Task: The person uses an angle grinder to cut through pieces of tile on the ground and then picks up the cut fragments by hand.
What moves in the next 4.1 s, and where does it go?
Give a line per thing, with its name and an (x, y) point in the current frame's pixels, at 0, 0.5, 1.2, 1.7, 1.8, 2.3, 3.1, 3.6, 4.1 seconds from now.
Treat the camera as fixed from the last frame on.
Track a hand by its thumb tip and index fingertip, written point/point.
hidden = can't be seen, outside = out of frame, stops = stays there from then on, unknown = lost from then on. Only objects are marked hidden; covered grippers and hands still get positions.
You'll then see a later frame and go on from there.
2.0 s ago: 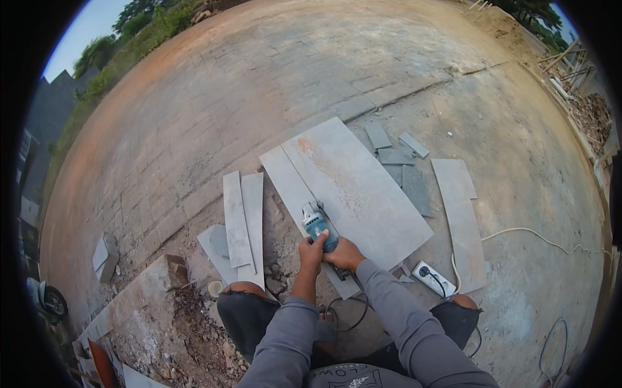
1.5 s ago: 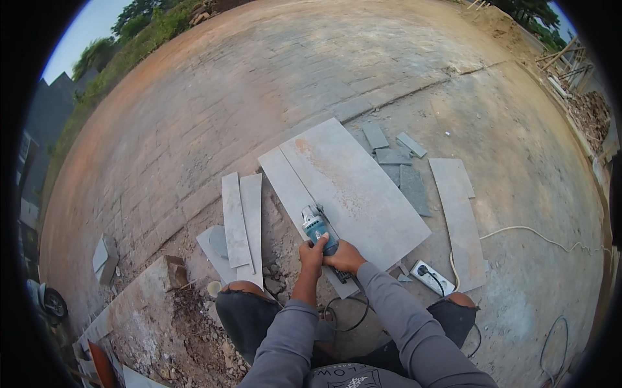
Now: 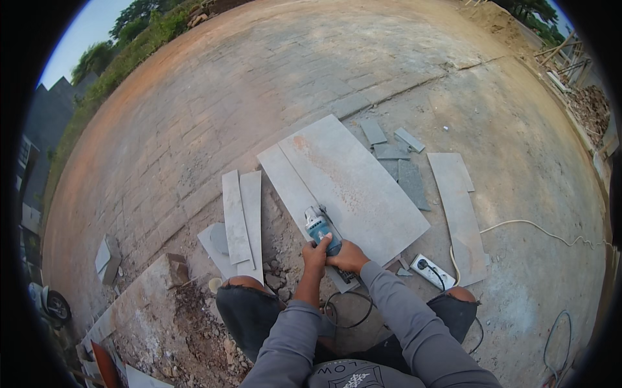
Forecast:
blue angle grinder: (322, 231) (323, 233) (325, 235) (327, 239) (327, 239) (329, 243) (332, 246) (334, 248) (335, 252)
right hand: (325, 262)/(340, 249) (326, 265)/(342, 252) (327, 266)/(343, 252) (329, 271)/(347, 256) (330, 272)/(347, 257) (332, 275)/(349, 260) (334, 279)/(350, 265) (335, 281)/(352, 266) (337, 285)/(353, 269)

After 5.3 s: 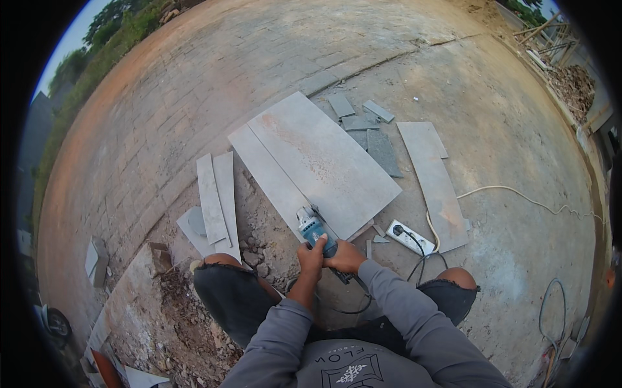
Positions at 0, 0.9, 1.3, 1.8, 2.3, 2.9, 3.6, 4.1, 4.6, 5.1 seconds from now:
blue angle grinder: (315, 231) (335, 196) (366, 189) (356, 198) (313, 218) stops
large grey tile with rust stain: (313, 167) (309, 165) (312, 169) (306, 154) stops
left hand: (322, 236)/(320, 241) (292, 226)/(289, 236) (297, 228)/(303, 234) (285, 209)/(288, 216) (313, 218)/(298, 220) (311, 220)/(302, 220) (312, 221)/(301, 222) (313, 221)/(302, 222) (312, 219)/(304, 220) (315, 220)/(298, 217)
right hand: (320, 263)/(335, 250) (334, 227)/(345, 216) (361, 216)/(371, 211) (350, 225)/(359, 219) (317, 250)/(331, 235) (312, 251)/(326, 237) stops

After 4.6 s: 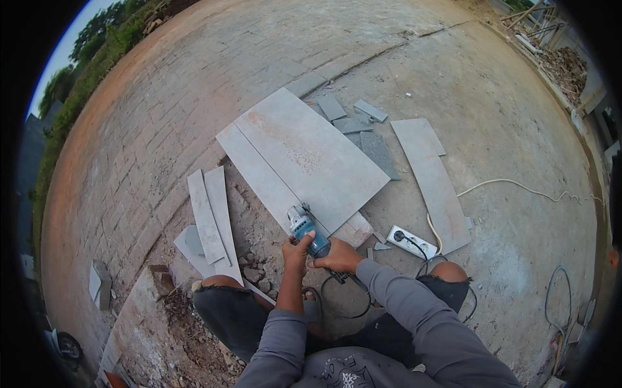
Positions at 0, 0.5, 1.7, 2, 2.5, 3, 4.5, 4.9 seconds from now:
blue angle grinder: (307, 231) (308, 231) (314, 238) (315, 238) (319, 242) (320, 244) (380, 195) (417, 185)
large grey tile with rust stain: (301, 162) (301, 162) (301, 162) (301, 162) (301, 162) (301, 162) (295, 151) (302, 148)
left hand: (310, 233)/(302, 232) (313, 233)/(295, 230) (318, 239)/(301, 236) (320, 239)/(304, 236) (322, 242)/(310, 240) (324, 244)/(308, 243) (330, 199)/(317, 201) (331, 196)/(322, 191)
right hand: (313, 266)/(327, 253) (313, 265)/(325, 253) (320, 272)/(335, 256) (321, 273)/(336, 256) (324, 275)/(335, 259) (326, 278)/(338, 260) (373, 226)/(378, 218) (408, 216)/(411, 210)

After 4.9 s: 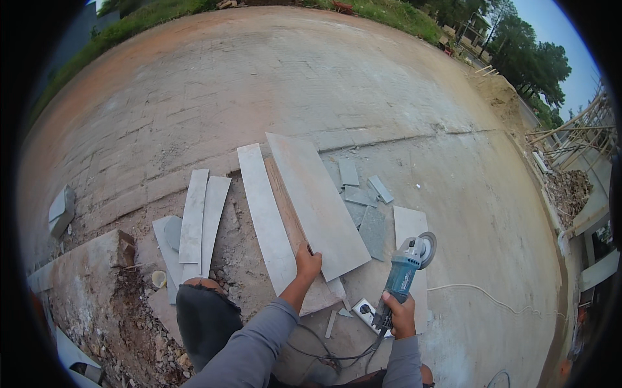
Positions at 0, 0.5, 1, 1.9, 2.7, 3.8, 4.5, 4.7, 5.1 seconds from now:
blue angle grinder: (402, 273) (421, 274) (437, 280) (418, 277) (408, 272) (378, 267) (320, 259) stops
large grey tile with rust stain: (317, 202) (322, 202) (343, 193) (346, 197) stops
long narrow grey tile strip: (265, 217) (265, 217) (265, 217) (268, 222) (274, 225) (285, 258) stops
left hand: (319, 253)/(312, 245) (330, 237)/(327, 234) (371, 234)/(369, 236) (249, 210)/(248, 215) (264, 216)/(262, 218) (299, 262)/(292, 261) (302, 276)/(302, 255) (308, 255)/(304, 255) (322, 257)/(304, 256)
right hand: (385, 296)/(389, 292) (404, 294)/(404, 292) (421, 298)/(419, 297) (402, 295)/(401, 295) (390, 293)/(390, 291) (360, 287)/(365, 284) (304, 281)/(322, 278) stops

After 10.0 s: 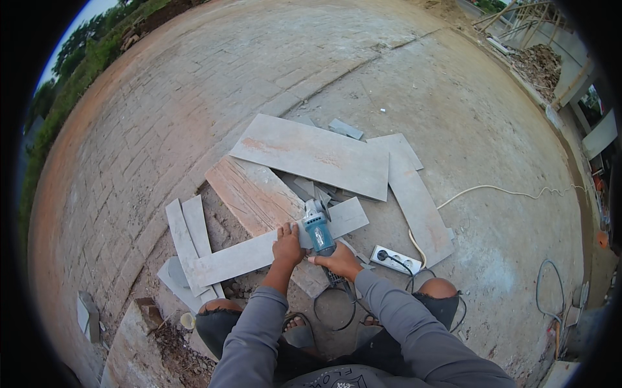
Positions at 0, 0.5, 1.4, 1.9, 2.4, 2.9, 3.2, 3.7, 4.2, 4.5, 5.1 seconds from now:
blue angle grinder: (319, 229) (319, 231) (318, 232) (315, 227) (316, 228) (316, 229) (315, 225) (355, 204) (381, 200) (373, 201) (369, 198)
left hand: (307, 254)/(295, 224) (307, 254)/(294, 225) (307, 254)/(294, 225) (303, 253)/(293, 225) (305, 254)/(293, 225) (304, 254)/(292, 225) (305, 253)/(294, 225) (293, 258)/(263, 225) (288, 260)/(258, 245) (277, 251)/(259, 258) (267, 239)/(262, 249)
right hand: (313, 260)/(323, 251) (312, 262)/(325, 254) (314, 263)/(329, 253) (309, 257)/(320, 251) (310, 258)/(322, 250) (312, 259)/(322, 250) (311, 257)/(325, 246) (343, 233)/(352, 228) (365, 224)/(373, 221) (359, 225)/(367, 222) (355, 224)/(362, 221)

